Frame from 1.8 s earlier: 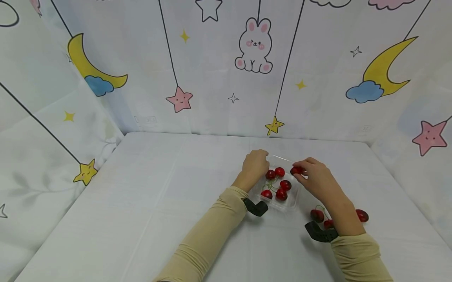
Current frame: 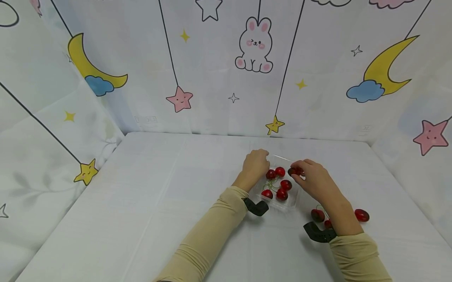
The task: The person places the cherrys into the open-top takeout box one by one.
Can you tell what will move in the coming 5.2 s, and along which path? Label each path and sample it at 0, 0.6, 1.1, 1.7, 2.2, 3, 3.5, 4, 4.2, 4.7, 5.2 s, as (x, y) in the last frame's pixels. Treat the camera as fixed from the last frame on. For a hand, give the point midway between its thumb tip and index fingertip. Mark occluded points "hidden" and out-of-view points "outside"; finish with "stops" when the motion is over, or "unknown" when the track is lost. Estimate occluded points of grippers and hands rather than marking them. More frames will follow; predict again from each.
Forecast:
single red cherry: (294, 172) (293, 173) (292, 175) (291, 177) (290, 178) (289, 178) stops
right hand: (294, 174) (294, 175) (293, 177) (291, 179) (290, 181) stops

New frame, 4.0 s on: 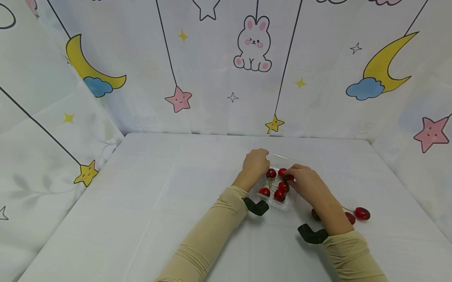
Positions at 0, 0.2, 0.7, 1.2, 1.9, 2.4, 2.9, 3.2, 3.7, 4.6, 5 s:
right hand: (289, 181) (289, 181) (288, 181) (288, 181) (295, 175) (307, 176) (310, 184) (311, 191) (313, 205) (315, 211) (316, 210)

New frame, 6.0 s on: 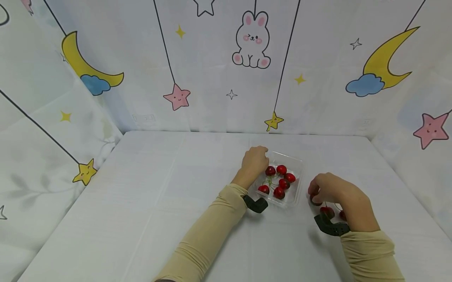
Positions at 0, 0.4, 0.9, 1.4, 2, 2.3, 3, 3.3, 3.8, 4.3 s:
pair of dark red cherries joined by stems: (321, 206) (320, 199) (318, 192) (316, 183) (314, 177) (314, 174) (312, 168) (312, 167) (311, 165) (307, 161)
right hand: (314, 201) (313, 195) (313, 187) (313, 179) (312, 173) (313, 169) (313, 163) (312, 162) (311, 160) (309, 157)

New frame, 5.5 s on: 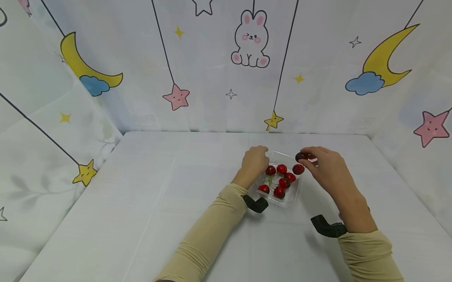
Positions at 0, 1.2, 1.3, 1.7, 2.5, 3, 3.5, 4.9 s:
pair of dark red cherries joined by stems: (300, 163) (295, 165) (295, 165) (295, 164) (294, 162) (293, 164) (291, 164) (290, 166)

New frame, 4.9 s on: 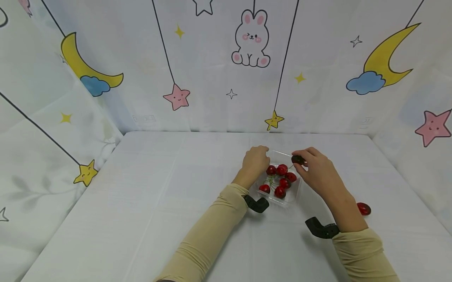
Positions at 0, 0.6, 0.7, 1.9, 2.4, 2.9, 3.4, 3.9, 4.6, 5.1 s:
pair of dark red cherries joined by stems: (290, 166) (289, 167) (288, 168) (284, 172) (282, 173) (281, 173) stops
right hand: (296, 161) (296, 162) (295, 163) (292, 168) (289, 171) (289, 170) (289, 172) (288, 173) (287, 174) (285, 175)

